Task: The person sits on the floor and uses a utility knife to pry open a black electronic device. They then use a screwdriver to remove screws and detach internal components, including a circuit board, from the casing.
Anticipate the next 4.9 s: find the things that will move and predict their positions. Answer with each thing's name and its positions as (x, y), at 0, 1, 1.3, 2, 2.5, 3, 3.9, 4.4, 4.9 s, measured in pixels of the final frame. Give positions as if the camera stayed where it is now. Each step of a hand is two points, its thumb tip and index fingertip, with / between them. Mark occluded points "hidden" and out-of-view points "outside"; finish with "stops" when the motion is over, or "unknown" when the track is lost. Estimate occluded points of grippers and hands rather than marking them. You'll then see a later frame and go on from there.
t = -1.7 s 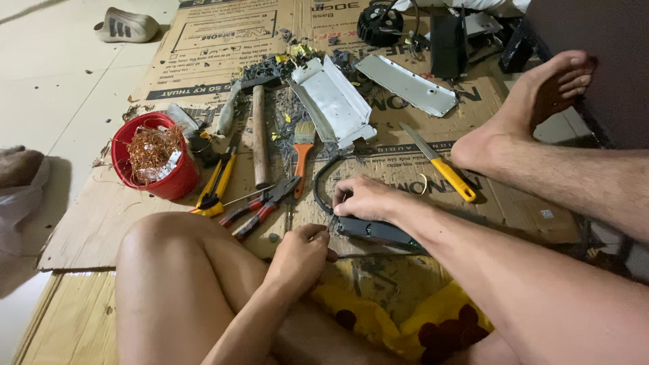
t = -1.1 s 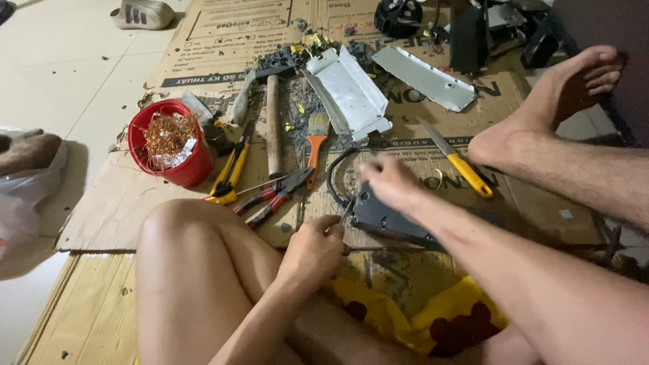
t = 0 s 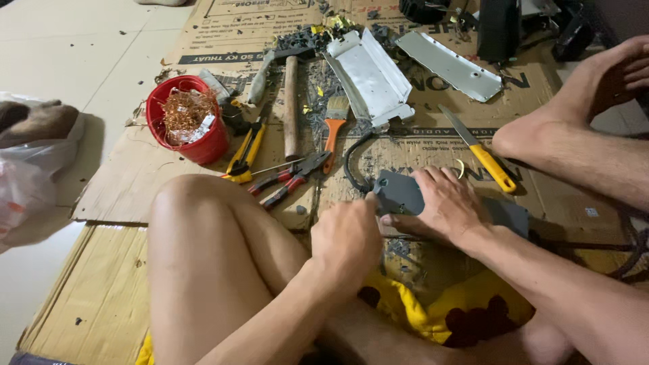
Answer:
dark gray electronic device with cable: (446, 208) (457, 236) (453, 230) (460, 237) (456, 233) (455, 229) stops
left hand: (371, 208)/(376, 213) (375, 251)/(372, 233) (382, 254)/(376, 224) (375, 241)/(375, 245) (387, 224)/(388, 221) (399, 212)/(398, 208) (370, 235)/(363, 237) (379, 250)/(379, 225) (373, 231)/(384, 227)
right hand: (393, 218)/(413, 180) (420, 224)/(410, 203) (424, 209)/(415, 198) (391, 243)/(417, 211) (416, 220)/(423, 206) (413, 213)/(427, 203) (374, 229)/(415, 196) stops

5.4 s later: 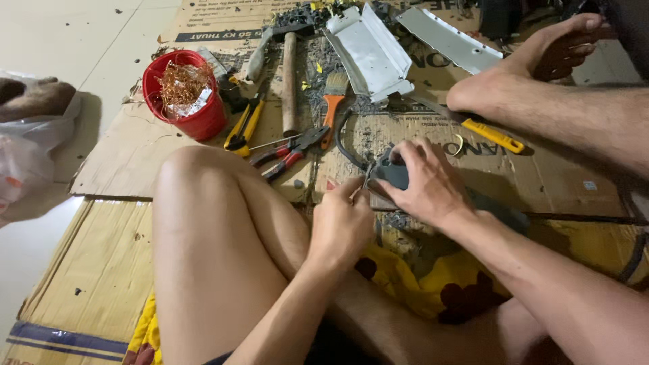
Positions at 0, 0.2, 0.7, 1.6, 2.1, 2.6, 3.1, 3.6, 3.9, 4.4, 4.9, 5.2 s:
small metal screwdriver: (360, 188) (370, 187) (371, 186) (372, 184) (368, 186) (372, 179) (380, 178) (378, 172) (382, 179) (361, 174) (366, 181) (367, 181)
left hand: (366, 189)/(371, 179) (365, 210)/(373, 206) (353, 199)/(356, 199) (369, 189)/(373, 182) (364, 200)/(372, 193) (354, 189)/(358, 195) (378, 181)/(383, 178) (363, 203)/(380, 183) (381, 185)/(388, 179) (364, 179)/(369, 174) (354, 191)/(363, 198) (351, 183)/(354, 190)
right hand: (377, 187)/(394, 163) (377, 199)/(404, 149) (378, 207)/(403, 158) (370, 185)/(404, 150) (388, 197)/(406, 152) (403, 191)/(411, 163) (378, 194)/(417, 162) (427, 175)/(415, 163) (385, 192)/(416, 163) (384, 177)/(401, 149) (371, 205)/(402, 152) (361, 193)/(401, 152)

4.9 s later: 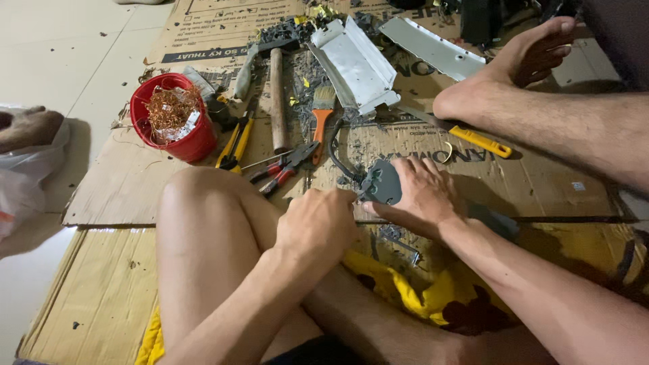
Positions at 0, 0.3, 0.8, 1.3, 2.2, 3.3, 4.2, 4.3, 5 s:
dark gray electronic device with cable: (438, 206) (436, 206) (436, 204) (437, 203) (436, 206) (422, 208) (426, 217) (428, 216) (421, 212)
small metal screwdriver: (357, 199) (358, 198) (359, 197) (355, 181) hidden hidden (387, 194) (390, 190) hidden
left hand: (346, 210)/(355, 215) (342, 201)/(346, 207) (351, 222)/(362, 218) (356, 191)/(358, 190) (356, 222)/(354, 219) (377, 184)/(376, 179) (378, 197)/(391, 197) (384, 191)/(393, 192) (379, 184)/(372, 187)
right hand: (364, 220)/(391, 164) (353, 210)/(390, 165) (379, 210)/(392, 163) (374, 205)/(392, 169) (358, 216)/(391, 168) (394, 178)/(411, 165) (374, 182)/(430, 167) (402, 180)/(429, 168) (390, 177)/(423, 176)

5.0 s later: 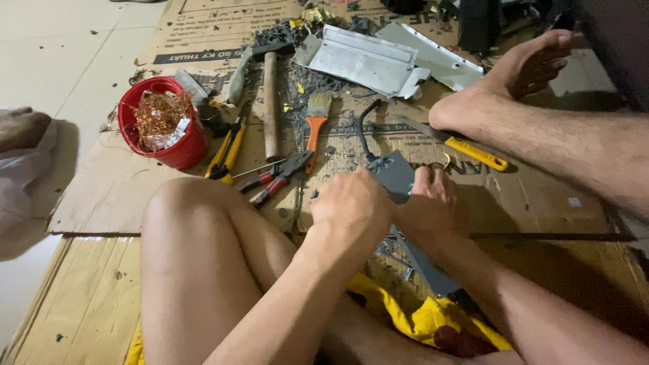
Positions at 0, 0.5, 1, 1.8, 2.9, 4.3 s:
left hand: (372, 197)/(366, 199) (379, 213)/(370, 219) (366, 190)/(369, 187) (368, 203)/(370, 197) (369, 195)/(373, 203) (366, 192)/(374, 200)
right hand: (385, 187)/(419, 186) (400, 195)/(417, 186) (362, 191)/(414, 185) (363, 192)/(416, 183) (372, 190)/(418, 183) (369, 194)/(417, 182)

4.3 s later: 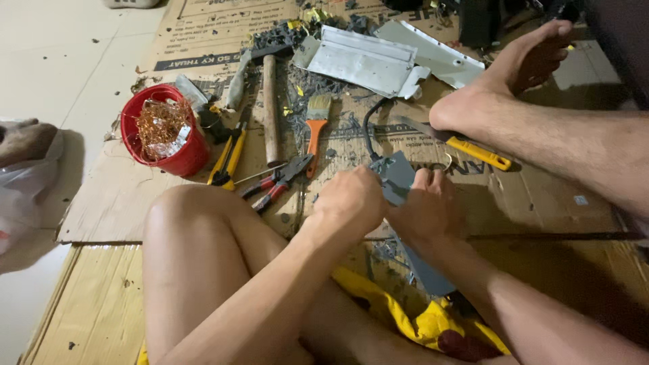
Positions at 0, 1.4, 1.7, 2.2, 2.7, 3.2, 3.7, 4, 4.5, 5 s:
left hand: (367, 199)/(375, 207) (367, 201)/(372, 196) (374, 192)/(378, 197) (382, 201)/(385, 202) (388, 205)/(398, 201) (349, 152)/(363, 165) (356, 199)/(362, 200) (356, 198)/(359, 200) (361, 198)/(365, 199) (361, 183)/(352, 193)
right hand: (371, 200)/(419, 185) (405, 160)/(415, 158) (382, 190)/(414, 190) (391, 208)/(420, 191) (393, 204)/(423, 188) (379, 203)/(424, 186) (372, 200)/(413, 180) (374, 205)/(413, 185) (369, 205)/(413, 183) (375, 203)/(413, 185)

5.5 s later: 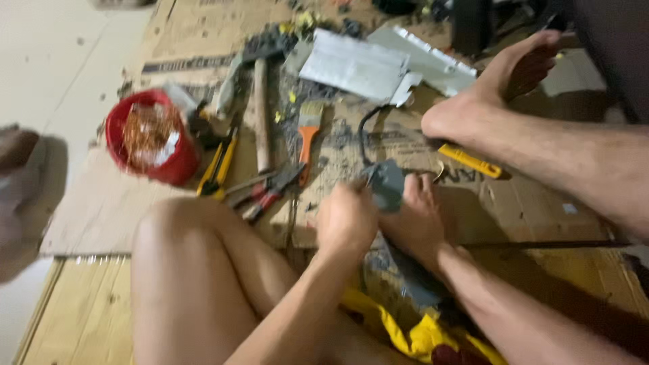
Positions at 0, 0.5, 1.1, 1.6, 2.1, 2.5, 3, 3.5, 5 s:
left hand: (363, 190)/(367, 189) (356, 199)/(361, 198) (372, 218)/(361, 200) (368, 182)/(373, 196) (352, 199)/(360, 201) (371, 197)/(376, 190) (359, 200)/(371, 199) (375, 189)/(375, 201) (372, 190)/(372, 202)
right hand: (368, 209)/(403, 189) (360, 204)/(402, 190) (363, 207)/(405, 193) (359, 203)/(405, 192) (358, 213)/(402, 195) (383, 209)/(407, 190) (372, 202)/(404, 191) (395, 210)/(411, 186) (391, 224)/(407, 198)

